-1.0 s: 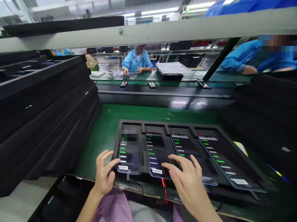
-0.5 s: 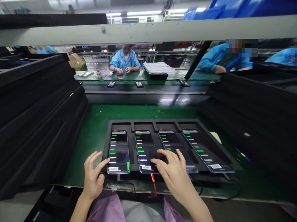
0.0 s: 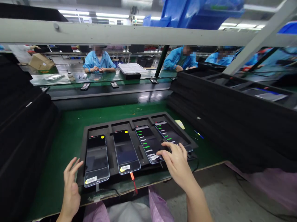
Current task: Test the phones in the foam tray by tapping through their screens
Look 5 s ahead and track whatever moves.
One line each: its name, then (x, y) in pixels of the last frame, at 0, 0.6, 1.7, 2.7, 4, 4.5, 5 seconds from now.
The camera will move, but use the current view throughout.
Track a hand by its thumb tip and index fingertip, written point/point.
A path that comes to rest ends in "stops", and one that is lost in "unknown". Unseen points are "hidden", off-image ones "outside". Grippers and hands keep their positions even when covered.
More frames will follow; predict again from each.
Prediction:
left hand: (73, 182)/(83, 164) (76, 181)/(81, 160) (96, 157)/(107, 152) (81, 163)/(91, 167) (77, 159)/(76, 147) (83, 167)/(80, 148) (84, 167)/(80, 149)
right hand: (163, 153)/(156, 155) (190, 147)/(179, 145) (170, 144)/(160, 142) (171, 149)/(162, 152) (154, 160)/(143, 152) (138, 163)/(129, 157) (136, 162)/(127, 157)

